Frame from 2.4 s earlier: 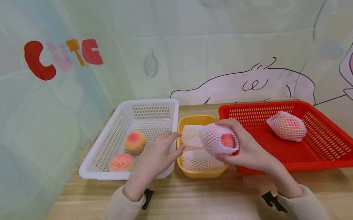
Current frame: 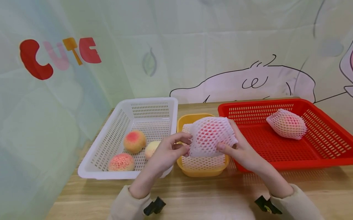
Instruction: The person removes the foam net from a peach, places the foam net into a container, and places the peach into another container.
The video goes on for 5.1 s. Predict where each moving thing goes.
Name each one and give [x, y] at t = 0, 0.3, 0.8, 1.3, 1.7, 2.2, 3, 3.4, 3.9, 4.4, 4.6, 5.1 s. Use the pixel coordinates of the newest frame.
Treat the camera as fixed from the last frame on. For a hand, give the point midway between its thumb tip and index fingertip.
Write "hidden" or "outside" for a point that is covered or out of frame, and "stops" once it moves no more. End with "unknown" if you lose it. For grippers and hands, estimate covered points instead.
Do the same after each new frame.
pink and cream peach: [211, 134] [210, 134] [207, 137] [205, 138] [203, 139] [202, 140] [198, 141] [197, 141] [191, 136] [180, 131] [171, 128] [155, 123]
white foam net: [211, 136] [210, 138] [208, 141] [207, 142] [206, 141] [207, 142] [212, 139] [213, 137] [211, 134] [212, 126] [213, 122] [217, 112]
left hand: [185, 143] [188, 144] [191, 147] [191, 147] [190, 143] [192, 145] [190, 144] [190, 143] [183, 138] [174, 131] [168, 129] [151, 122]
right hand: [209, 132] [208, 132] [204, 133] [203, 134] [204, 132] [205, 136] [213, 130] [216, 127] [217, 124] [218, 116] [219, 112] [223, 108]

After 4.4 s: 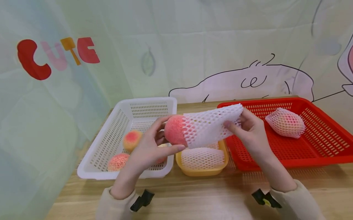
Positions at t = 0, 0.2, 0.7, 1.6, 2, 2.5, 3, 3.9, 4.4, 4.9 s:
pink and cream peach: [179, 130] [171, 128] [154, 123] [144, 131] [144, 132] [146, 131] [146, 131] [160, 123] stops
white foam net: [211, 125] [212, 121] [216, 112] [206, 112] [198, 114] [198, 123] [198, 124] [199, 121] [199, 121] [201, 119]
left hand: [174, 131] [167, 128] [151, 122] [141, 129] [141, 130] [142, 128] [139, 128] [143, 135] [144, 137] [145, 140]
right hand: [218, 116] [219, 112] [222, 108] [215, 105] [197, 114] [197, 130] [196, 131] [197, 126] [194, 127] [188, 126]

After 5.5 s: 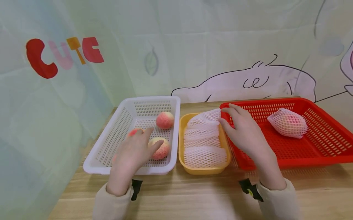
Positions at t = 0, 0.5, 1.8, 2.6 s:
left hand: [151, 134] [155, 130] [164, 133] [166, 134]
right hand: [214, 116] [224, 115] [255, 123] [270, 118]

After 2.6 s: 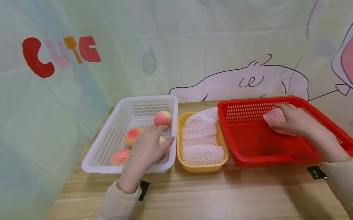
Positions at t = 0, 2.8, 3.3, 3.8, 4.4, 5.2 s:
yellow peach with red blush: [285, 120] hidden hidden [291, 121] [289, 117] [279, 110]
white foam net: [280, 118] hidden hidden [290, 124] [288, 119] [278, 111]

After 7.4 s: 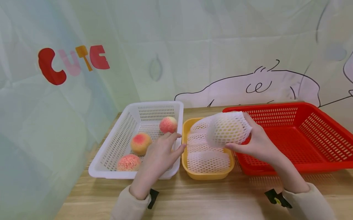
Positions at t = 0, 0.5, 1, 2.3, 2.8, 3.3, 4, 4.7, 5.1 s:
yellow peach with red blush: [229, 130] [219, 135] [215, 136] [213, 134] [211, 134] [208, 137] [205, 140] [204, 139] [202, 138]
white foam net: [228, 129] [219, 134] [215, 135] [213, 133] [213, 133] [210, 136] stops
left hand: [178, 141] [183, 144] [188, 147] [187, 137] stops
right hand: [220, 130] [211, 135] [209, 135] [207, 137] [207, 136] [203, 138] [201, 140] [202, 139] [204, 136]

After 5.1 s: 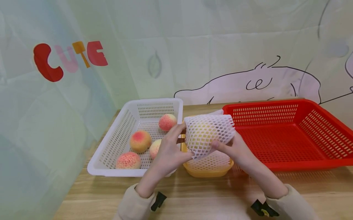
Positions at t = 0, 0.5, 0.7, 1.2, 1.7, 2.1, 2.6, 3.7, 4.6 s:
yellow peach with red blush: [202, 136] [200, 134] [199, 135] [197, 135] [195, 134] [191, 133] [181, 127] [149, 136] hidden
white foam net: [208, 134] [209, 132] [208, 132] [209, 133] [208, 132] [208, 130] [211, 126] [205, 135] hidden
left hand: [187, 137] [187, 136] [185, 136] [184, 135] [183, 134] [180, 133] [175, 129] [143, 138] unknown
right hand: [203, 134] [206, 131] [206, 131] [208, 129] [211, 127] [211, 126] [214, 123] [209, 126] unknown

